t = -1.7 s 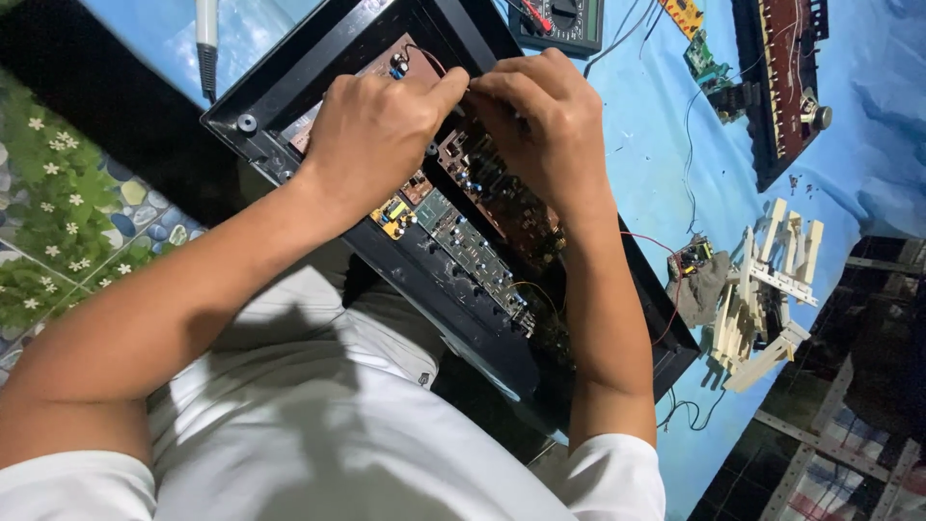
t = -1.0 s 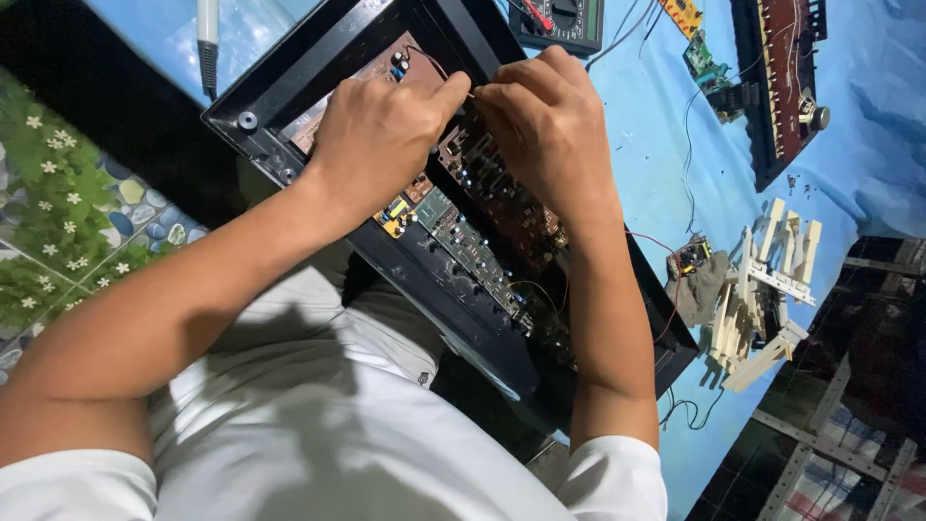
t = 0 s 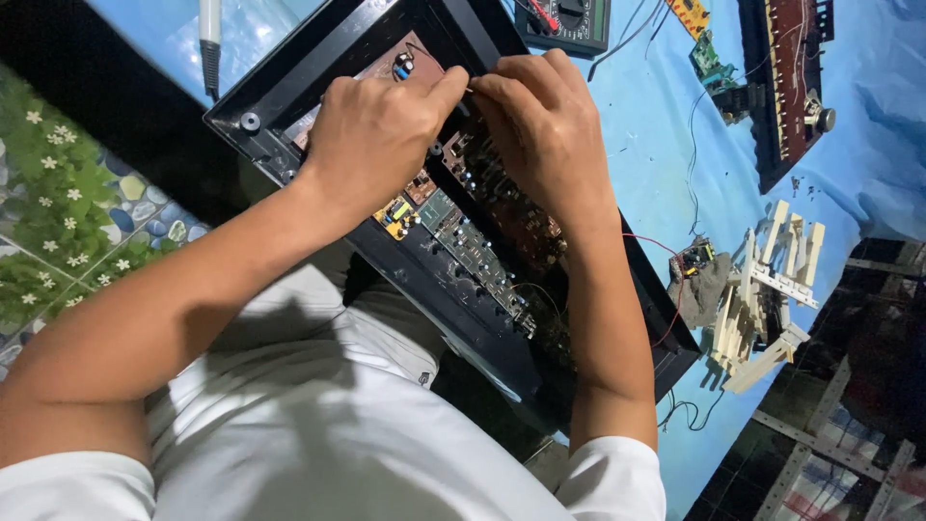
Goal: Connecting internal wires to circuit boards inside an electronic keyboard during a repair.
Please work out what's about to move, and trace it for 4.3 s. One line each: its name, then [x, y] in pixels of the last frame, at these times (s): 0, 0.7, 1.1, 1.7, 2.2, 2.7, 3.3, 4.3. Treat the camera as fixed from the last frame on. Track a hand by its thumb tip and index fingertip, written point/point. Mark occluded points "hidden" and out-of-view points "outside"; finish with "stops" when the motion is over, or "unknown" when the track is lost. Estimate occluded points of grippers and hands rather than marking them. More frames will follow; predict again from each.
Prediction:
left hand: [419, 90]/[435, 89] [418, 98]/[434, 97] [415, 95]/[434, 93] [414, 91]/[431, 85] [413, 99]/[432, 90] [415, 100]/[438, 85] [413, 98]/[434, 86] [411, 99]/[418, 105]
right hand: [480, 93]/[479, 81] [476, 104]/[479, 96] [476, 98]/[486, 93] [476, 97]/[474, 81] [474, 103]/[470, 94] [475, 103]/[481, 99] [475, 100]/[478, 88] [542, 108]/[537, 85]

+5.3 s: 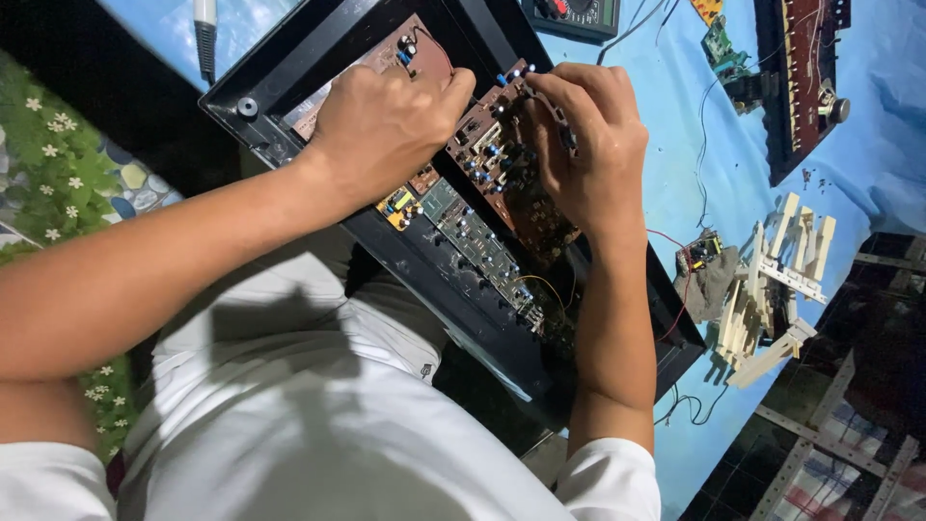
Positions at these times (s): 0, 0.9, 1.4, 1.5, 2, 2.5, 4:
left hand: [434, 85]/[431, 84] [428, 91]/[427, 92] [435, 88]/[437, 80] [437, 90]/[442, 72] [452, 99]/[449, 84] [448, 105]/[473, 70] [443, 98]/[445, 94]
right hand: [532, 100]/[533, 76] [536, 119]/[534, 86] [530, 119]/[532, 88] [528, 120]/[532, 88] [523, 118]/[528, 88] [512, 127]/[514, 100] [497, 110]/[493, 93]

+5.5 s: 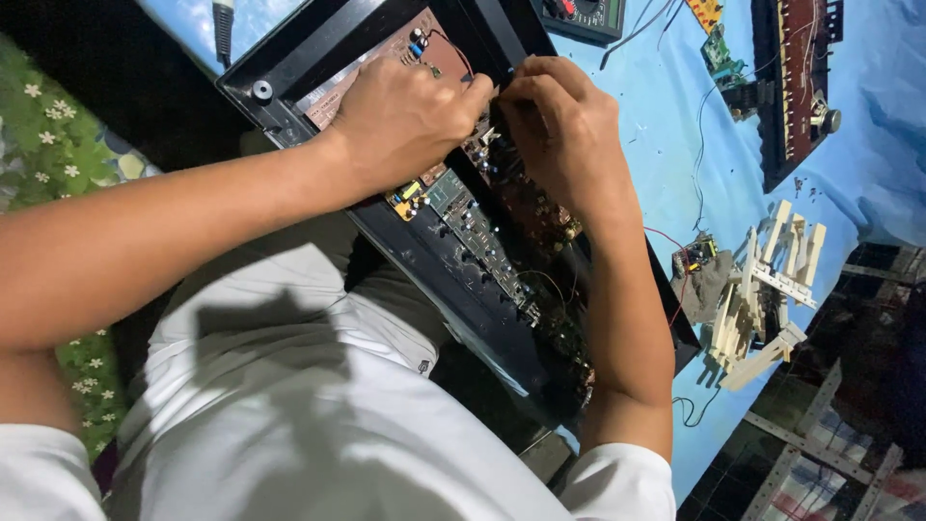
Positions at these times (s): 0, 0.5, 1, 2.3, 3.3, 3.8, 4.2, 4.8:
thin red and black wire pair: [459, 52] [458, 56] [459, 51] [455, 52] [456, 47] [483, 50] stops
left hand: [451, 88]/[449, 92] [446, 94]/[449, 91] [453, 87]/[451, 90] [453, 92]/[446, 102] [440, 79]/[479, 32] [240, 36]/outside [292, 204]/[259, 235] [319, 250]/[300, 248]
right hand: [511, 109]/[513, 90] [506, 107]/[509, 86] [510, 102]/[513, 85] [500, 100]/[506, 81] [500, 99]/[507, 84] [507, 210]/[553, 133] [504, 229]/[553, 147] [514, 248]/[589, 167]

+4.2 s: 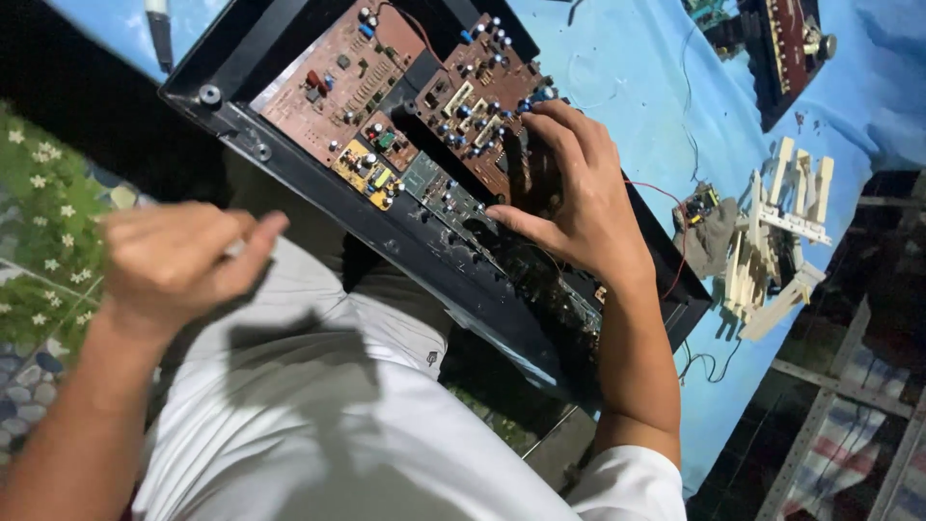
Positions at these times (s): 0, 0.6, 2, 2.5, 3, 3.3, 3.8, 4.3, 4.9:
left hand: [268, 209]/[241, 244] [310, 252]/[292, 253] [261, 249]/[233, 258] stops
right hand: [487, 209]/[526, 118] [501, 228]/[567, 134] [461, 218]/[537, 133] [474, 211]/[524, 140] [469, 206]/[519, 136] [466, 208]/[518, 138] [467, 209]/[518, 142] stops

